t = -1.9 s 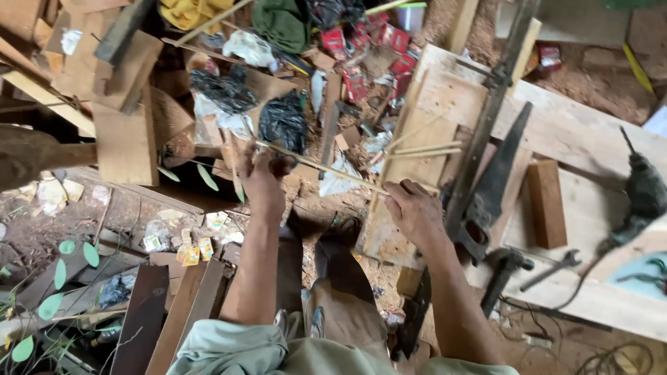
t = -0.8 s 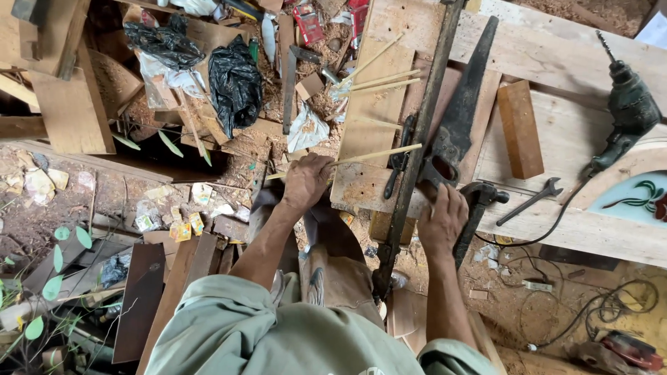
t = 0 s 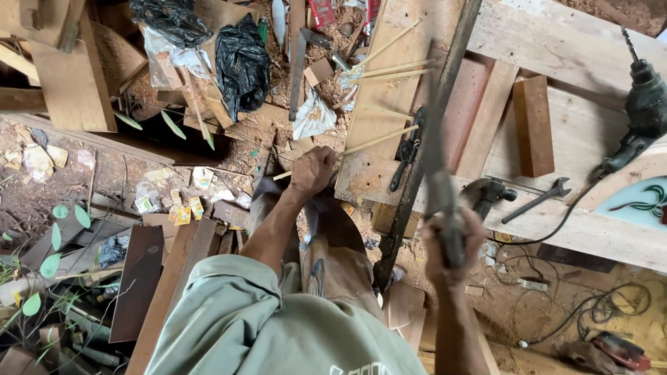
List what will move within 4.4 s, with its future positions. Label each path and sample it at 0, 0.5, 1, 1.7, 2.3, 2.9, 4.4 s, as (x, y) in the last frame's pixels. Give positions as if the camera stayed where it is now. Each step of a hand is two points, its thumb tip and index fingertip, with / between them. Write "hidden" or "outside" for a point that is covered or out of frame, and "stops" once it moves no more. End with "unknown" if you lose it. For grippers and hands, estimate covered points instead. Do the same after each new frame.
thin wooden stick: (349, 151) (351, 150) (350, 151) (351, 152) (351, 152) (353, 154) (354, 177)
hand saw: (438, 167) (365, 207) (356, 194) (362, 166) (360, 206) (357, 218) (537, 138)
left hand: (337, 155)/(335, 158) (326, 156)/(329, 159) (331, 159)/(332, 161) (336, 157)/(331, 160) (336, 162)/(336, 163) (327, 167)/(335, 162) (378, 187)/(372, 183)
right hand: (426, 222)/(459, 209) (373, 259)/(385, 237) (358, 226)/(367, 201) (375, 231)/(387, 206) (371, 257)/(383, 236) (356, 252)/(366, 228) (403, 207)/(401, 195)

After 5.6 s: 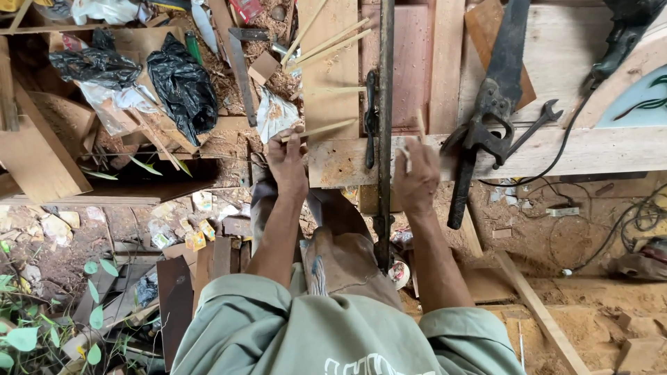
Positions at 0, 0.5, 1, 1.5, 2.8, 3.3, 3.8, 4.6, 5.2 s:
thin wooden stick: (318, 130) (321, 137) (306, 147) (308, 142) (307, 149) (306, 151) (309, 153) (301, 158) (313, 124)
black spokeshave: (371, 120) (369, 112) (363, 131) (313, 139) (342, 130) (328, 134) (299, 149) (319, 143) (415, 168)
left hand: (294, 133)/(289, 133) (304, 146)/(304, 147) (288, 150)/(287, 151) (289, 147)/(288, 149) (288, 158)/(283, 153) (289, 160)/(284, 154) (292, 160)/(290, 161) (292, 165)/(286, 160) (297, 135)/(291, 134)
right hand: (403, 151)/(404, 140) (359, 137)/(372, 116) (346, 143)/(350, 131) (313, 149)/(314, 138) (335, 142)/(336, 128) (321, 141)/(327, 133) (303, 161)/(300, 151) (313, 156)/(318, 145) (394, 158)/(417, 160)

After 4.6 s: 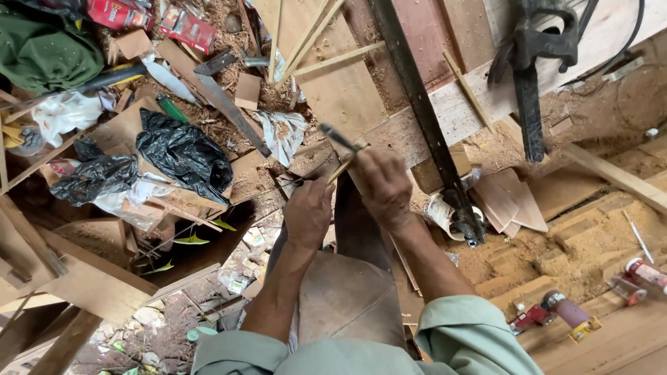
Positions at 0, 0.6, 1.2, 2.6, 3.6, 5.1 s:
thin wooden stick: (340, 171) (336, 129) (336, 77) stops
short wooden dowel: (469, 92) (469, 92) (452, 138) (350, 175) (347, 178) (343, 179)
black spokeshave: (354, 149) (474, 125) (461, 171) (333, 179) (385, 132) (341, 170)
left hand: (337, 187)/(327, 183) (328, 153)/(321, 154) (409, 171)/(393, 149) (334, 198)/(330, 197) stops
right hand: (357, 167)/(357, 153) (454, 127)/(481, 115) (439, 183)/(444, 188) (345, 197)/(338, 186) (393, 148)/(388, 138) (353, 188)/(347, 177)

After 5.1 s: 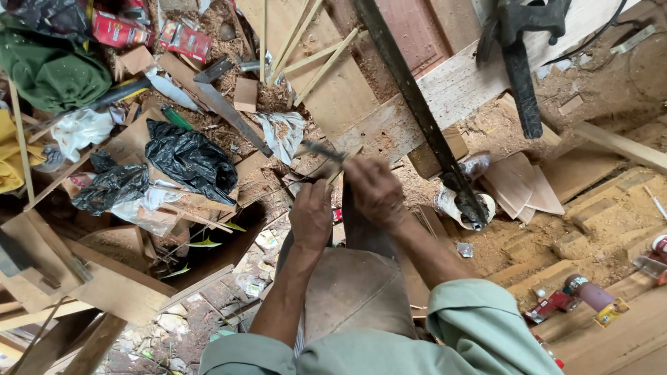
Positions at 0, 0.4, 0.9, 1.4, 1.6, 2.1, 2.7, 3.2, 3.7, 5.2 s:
short wooden dowel: (342, 167) (338, 173) (360, 189) (382, 148) (362, 139) (364, 142) (373, 148) (375, 153) (395, 163) hidden
hand saw: (534, 12) (534, 12) (534, 12) outside outside outside stops
black spokeshave: (341, 159) (373, 131) (465, 55) (468, 61) stops
claw hammer: (519, 77) (519, 77) (519, 77) (519, 77) (519, 77) (519, 77) (542, 66) (512, 125) (517, 134) (492, 167)
left hand: (332, 187)/(326, 185) (327, 195)/(324, 193) (364, 198)/(371, 188) (390, 144)/(386, 130) (374, 134)/(366, 125) (366, 144)/(359, 139) (381, 144)/(377, 138) (382, 153)/(377, 148) (403, 163)/(398, 158) (410, 170)/(407, 159)
right hand: (351, 174)/(345, 164) (374, 146)/(378, 129) (475, 64)/(479, 51) (526, 3)/outside outside (543, 47)/(574, 30) (550, 76)/(541, 74) (521, 162)/(516, 164) (528, 167)/(515, 159) (517, 198)/(510, 181)

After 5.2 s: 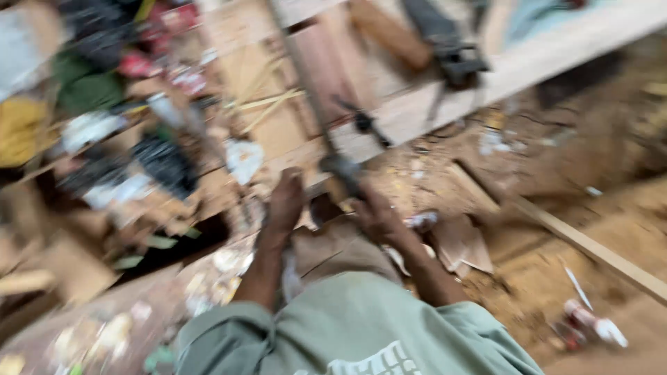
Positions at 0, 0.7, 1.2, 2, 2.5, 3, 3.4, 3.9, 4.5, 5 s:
claw hammer: (347, 179) (388, 206) (204, 266) (144, 260) (148, 274) (116, 293) (188, 274) (166, 258) (275, 198) (305, 156)
left hand: (302, 178)/(303, 172) (320, 191)/(307, 176) (299, 193)/(277, 173) (302, 183)/(297, 172) (303, 186)/(300, 171) (301, 187)/(300, 174) (301, 187)/(298, 172) (300, 188)/(297, 172) (253, 140)/(236, 137) (251, 124)/(246, 129)
right hand: (354, 199)/(352, 188) (335, 222)/(322, 198) (318, 210)/(305, 190) (318, 206)/(308, 184) (315, 216)/(303, 192) (306, 209)/(277, 194) (342, 224)/(329, 215) (324, 215)/(311, 198) (368, 204)/(369, 176) (371, 191)/(372, 166)

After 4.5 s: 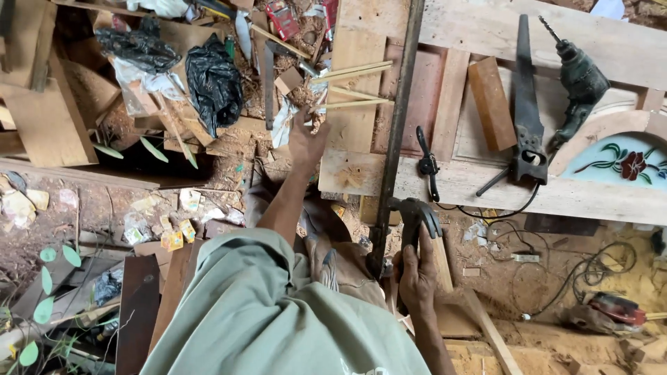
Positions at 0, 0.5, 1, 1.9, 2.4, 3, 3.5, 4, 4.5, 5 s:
thin wooden stick: (354, 104) (354, 104) (358, 92) (372, 22) outside outside outside outside outside outside
claw hammer: (413, 227) (419, 218) (430, 218) (445, 222) (441, 208) (445, 190) (448, 157) (468, 34) outside outside
left hand: (325, 122)/(307, 108) (331, 106)/(322, 107) (333, 88)/(326, 98) (342, 13)/(335, 9) outside outside outside outside outside (361, 10)/outside
right hand: (410, 250)/(424, 225) (415, 238)/(426, 215) (426, 238)/(440, 216) (431, 235)/(433, 226) (430, 226)/(438, 208) (434, 209)/(444, 193) (439, 178)/(449, 157) (460, 73)/(472, 39) outside outside

